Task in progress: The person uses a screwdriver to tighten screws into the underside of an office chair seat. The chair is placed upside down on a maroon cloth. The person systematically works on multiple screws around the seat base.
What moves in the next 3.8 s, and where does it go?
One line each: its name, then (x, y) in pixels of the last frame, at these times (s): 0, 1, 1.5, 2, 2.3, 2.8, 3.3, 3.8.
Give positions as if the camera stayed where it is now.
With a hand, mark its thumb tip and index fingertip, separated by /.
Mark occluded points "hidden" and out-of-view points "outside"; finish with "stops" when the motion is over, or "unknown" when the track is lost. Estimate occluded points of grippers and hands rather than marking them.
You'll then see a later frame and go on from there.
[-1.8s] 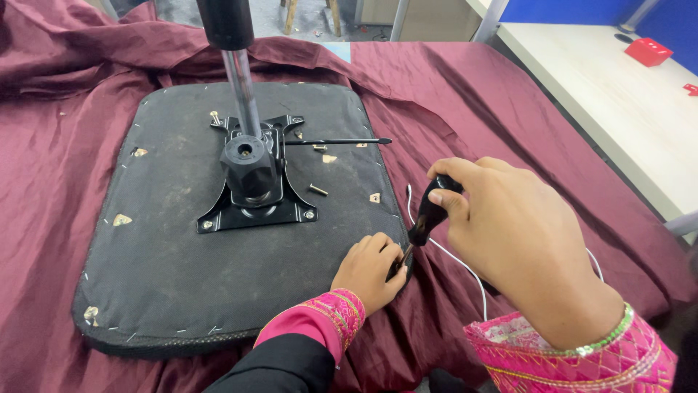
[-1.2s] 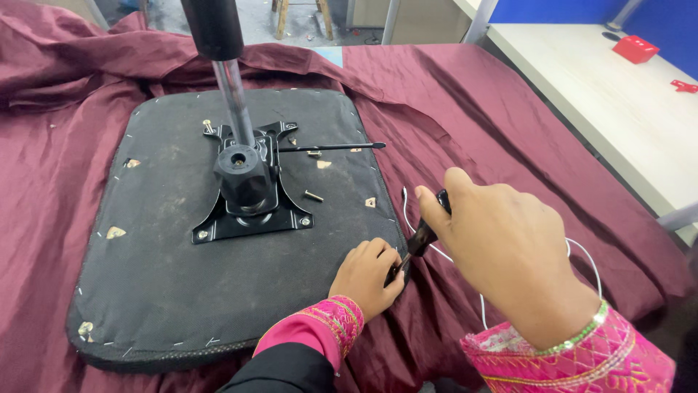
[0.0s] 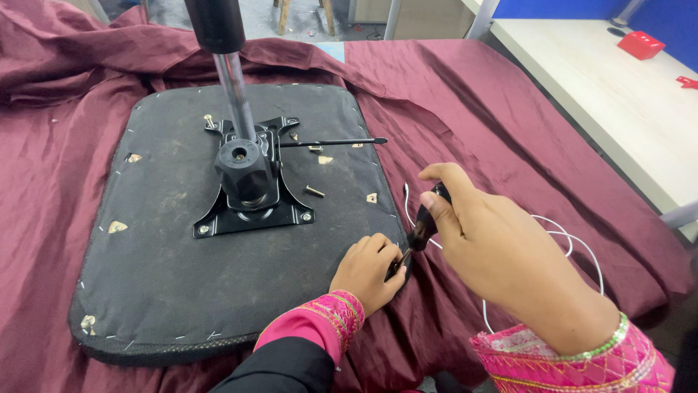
right hand: (425, 196)/(426, 174) (418, 194)/(417, 193) (425, 200)/(429, 195) (434, 200)/(430, 192) (443, 181)/(456, 195) (430, 185)/(448, 193) (432, 207)/(430, 210) (460, 232)/(462, 216)

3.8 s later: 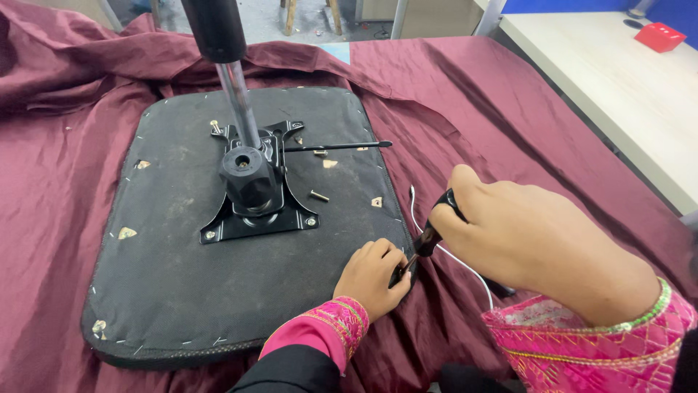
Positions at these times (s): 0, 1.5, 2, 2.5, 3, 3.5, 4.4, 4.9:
black-handled screwdriver: (430, 234) (454, 226) (453, 227) (457, 230) (454, 232) (449, 232) (426, 242) (426, 233)
right hand: (463, 238)/(466, 222) (460, 216)/(462, 197) (453, 193)/(473, 194) (469, 208)/(464, 198) (456, 219)/(468, 206) (462, 207)/(453, 193) (401, 220)/(411, 210) (416, 205)/(402, 185)

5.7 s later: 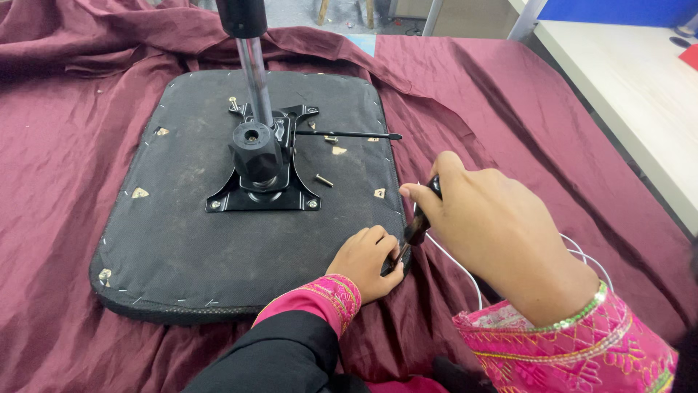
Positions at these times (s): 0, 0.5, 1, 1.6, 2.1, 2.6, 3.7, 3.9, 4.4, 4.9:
black-handled screwdriver: (419, 224) (415, 229) (410, 230) (414, 231) (416, 234) (408, 234) (422, 223) (415, 222) (410, 224) (409, 226)
right hand: (417, 195)/(458, 196) (422, 205)/(431, 188) (419, 199)/(421, 187) (419, 221)/(428, 206) (409, 203)/(450, 213) (401, 224)/(407, 208) (434, 212)/(454, 208) (421, 200)/(420, 191) (419, 201)/(419, 195) (394, 193)/(432, 190)

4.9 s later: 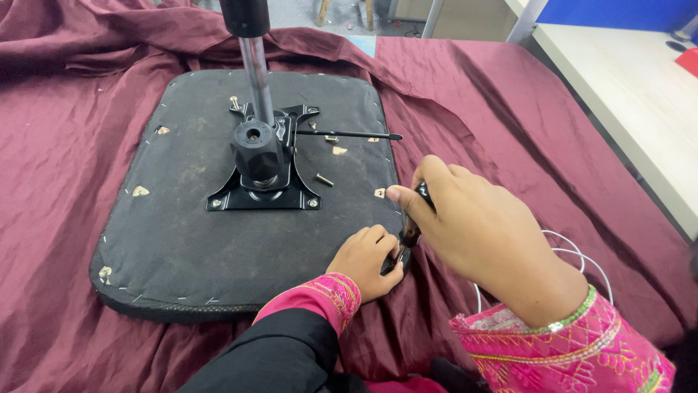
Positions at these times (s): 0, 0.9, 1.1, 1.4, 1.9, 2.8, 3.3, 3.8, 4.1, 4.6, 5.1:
black-handled screwdriver: (411, 225) (410, 225) (409, 225) (421, 226) (419, 229) (433, 226) (420, 231) (437, 218) (427, 223) (418, 213) (415, 203)
right hand: (396, 192)/(433, 189) (414, 213)/(429, 201) (412, 193)/(407, 180) (421, 194)/(446, 202) (423, 202)/(428, 209) (442, 214)/(468, 195) (414, 234)/(399, 198) (414, 220)/(441, 194) (435, 209)/(429, 181) (419, 211)/(413, 161) (418, 173)/(411, 136)

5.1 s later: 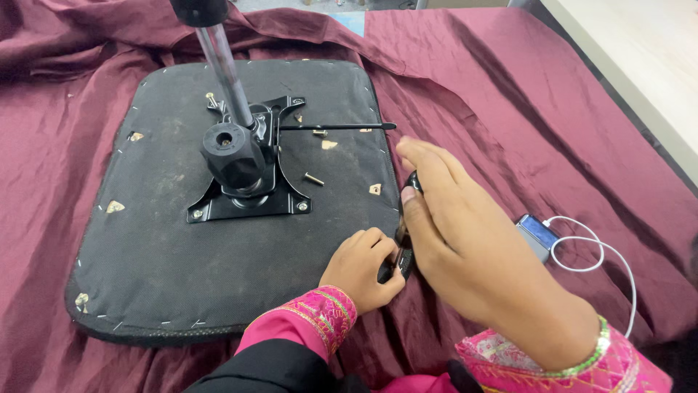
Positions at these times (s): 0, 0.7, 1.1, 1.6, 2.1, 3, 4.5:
black-handled screwdriver: (404, 224) (410, 216) (404, 219) (401, 231) (409, 237) (416, 237) (418, 233)
right hand: (405, 189)/(397, 142) (399, 199)/(401, 141) (395, 208)/(393, 160) (389, 218)/(390, 172) (396, 219)/(395, 184) (420, 216)/(408, 176) (433, 206)/(430, 171)

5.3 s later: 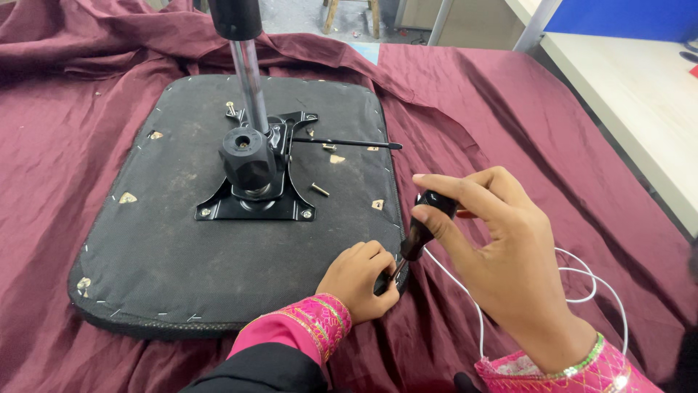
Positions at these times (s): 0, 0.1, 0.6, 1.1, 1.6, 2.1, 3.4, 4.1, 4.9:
right hand: (422, 215)/(424, 178) (417, 218)/(423, 177) (422, 211)/(426, 181) (409, 218)/(413, 189) (420, 212)/(417, 184) (415, 213)/(408, 176) (412, 226)/(401, 194) (407, 219)/(407, 191) (428, 207)/(416, 167)

